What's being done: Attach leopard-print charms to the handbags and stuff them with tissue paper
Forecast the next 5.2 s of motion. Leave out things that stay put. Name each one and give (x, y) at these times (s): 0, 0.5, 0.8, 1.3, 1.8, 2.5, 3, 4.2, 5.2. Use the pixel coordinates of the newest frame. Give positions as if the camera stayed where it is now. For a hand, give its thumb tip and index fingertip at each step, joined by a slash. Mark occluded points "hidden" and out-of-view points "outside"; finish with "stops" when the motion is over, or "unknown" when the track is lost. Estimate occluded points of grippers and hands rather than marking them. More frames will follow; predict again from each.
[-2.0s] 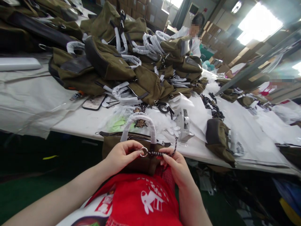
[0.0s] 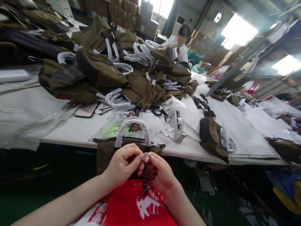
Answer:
leopard-print charm with ring and braided cord: (149, 169) (149, 167) (147, 163) (152, 169) (155, 170) (148, 170) (145, 167) (139, 151) (144, 154)
olive handbag with wrapped handles: (123, 154) (123, 154) (123, 154) (123, 154) (128, 158) (126, 159) hidden (126, 156) (126, 156)
left hand: (144, 156)/(143, 164) (145, 153)/(142, 162) (145, 150)/(143, 157) (145, 151)/(144, 159) (152, 145)/(146, 143) (151, 142)/(145, 145) unknown
right hand: (151, 157)/(146, 163) (151, 157)/(145, 162) (151, 160)/(147, 156) (153, 154)/(150, 163) (154, 156)/(156, 165) (147, 155)/(149, 161) (149, 153)/(149, 160) (141, 158)/(143, 153) (141, 154)/(143, 155)

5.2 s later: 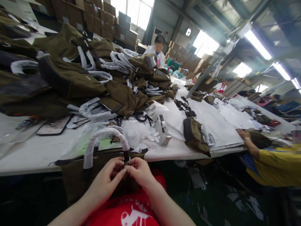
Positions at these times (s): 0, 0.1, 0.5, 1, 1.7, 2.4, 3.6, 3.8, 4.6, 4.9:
leopard-print charm with ring and braided cord: (127, 166) (124, 173) stops
thin clear plastic tag fastener: hidden hidden hidden (155, 150) (172, 152) (161, 167) (127, 179) (127, 179) hidden hidden
left hand: (126, 169)/(126, 167) (126, 165)/(124, 164) (121, 166)/(120, 164) (150, 163)/(151, 155) (150, 156)/(149, 144) (149, 180)/(149, 182) (127, 184)/(126, 195) (129, 182)/(127, 193) (124, 174)/(124, 174) (125, 176)/(124, 172)
right hand: (124, 166)/(127, 166) (125, 168)/(127, 166) (150, 158)/(150, 158) (160, 150)/(158, 149) (179, 149)/(176, 150) (174, 164)/(170, 165) (134, 187)/(124, 182) (128, 186)/(125, 183) (128, 175)/(127, 178) (126, 176)/(125, 179)

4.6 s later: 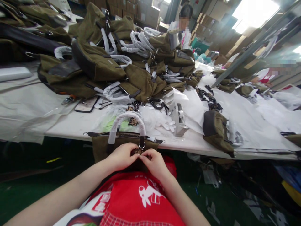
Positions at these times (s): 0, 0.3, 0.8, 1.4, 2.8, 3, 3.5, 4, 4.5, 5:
leopard-print charm with ring and braided cord: (139, 151) (138, 151) (139, 154) (145, 154) (138, 158) (138, 158) (139, 157) (138, 156) (139, 156) (138, 154)
left hand: (139, 154)/(138, 154) (139, 156)/(138, 152) (141, 153)/(140, 149) (141, 147)/(140, 147) (139, 155)/(140, 153) (139, 155)/(140, 153) (140, 154)/(140, 152) (137, 152)/(141, 152) (138, 147)/(140, 152) (137, 140)/(137, 142)
right hand: (142, 156)/(141, 158) (140, 156)/(139, 159) (142, 160)/(141, 163) (148, 157)/(146, 159) (151, 154)/(149, 156) (150, 154)/(149, 156) (146, 152)/(143, 154) (145, 152)/(142, 155) (143, 151)/(140, 153) (146, 149)/(143, 145)

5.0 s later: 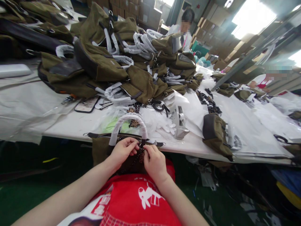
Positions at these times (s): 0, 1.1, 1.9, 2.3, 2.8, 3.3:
leopard-print charm with ring and braided cord: (139, 157) (142, 155) (145, 157) (149, 160) hidden hidden
left hand: (138, 142)/(138, 144) (138, 150)/(142, 150) (145, 145)/(143, 149) (149, 152)/(148, 158) (150, 157)/(148, 162) (149, 158)/(146, 162)
right hand: (147, 152)/(144, 147) (143, 146)/(141, 149) (152, 156)/(152, 149) (151, 156)/(146, 157) (147, 160)/(148, 166) (146, 160)/(147, 166)

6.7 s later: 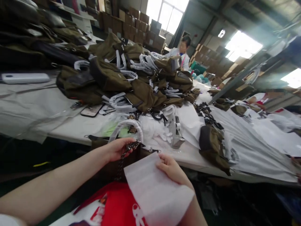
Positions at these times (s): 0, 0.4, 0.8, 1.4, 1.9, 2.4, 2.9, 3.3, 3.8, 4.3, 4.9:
leopard-print charm with ring and braided cord: (130, 148) (131, 148) (133, 150) (135, 151) (132, 153) (134, 151) (131, 159) (133, 153) (126, 165) (119, 172) (120, 172)
white tissue paper sheet: (158, 190) (125, 174) (126, 171) (129, 172) (128, 172) (126, 167) (126, 170) (130, 168) (127, 169) (124, 168) (126, 166)
right hand: (157, 162)/(153, 157) (139, 152)/(137, 158) (150, 150)/(144, 154) (139, 143)/(139, 144) (138, 147)/(138, 146) (140, 145)/(141, 144) (138, 149)/(139, 148) (145, 148)/(148, 155) (139, 144)/(137, 150) (135, 142)/(137, 149) (139, 141)/(137, 148)

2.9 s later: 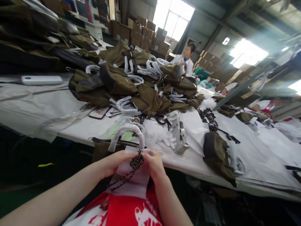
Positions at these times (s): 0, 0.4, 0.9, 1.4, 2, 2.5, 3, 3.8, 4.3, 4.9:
leopard-print charm with ring and braided cord: (136, 163) (137, 157) (130, 169) (123, 176) (124, 175) (123, 171) (125, 174) (128, 178) hidden hidden
white tissue paper sheet: (131, 175) (135, 172) (131, 173) (128, 172) (130, 170) (126, 172) (133, 168) (127, 175) (123, 166) (124, 167)
left hand: (138, 155)/(141, 158) (143, 153)/(144, 153) (140, 152)/(142, 153) (136, 146)/(134, 150) (132, 146)/(128, 147) unknown
right hand: (142, 153)/(144, 152) (150, 152)/(152, 159) (144, 148)/(142, 154) (140, 146)/(141, 153) (143, 145)/(141, 152) (138, 147)/(139, 153) (142, 144)/(141, 149) (144, 143)/(140, 151) (165, 139)/(163, 145) (188, 148)/(186, 152)

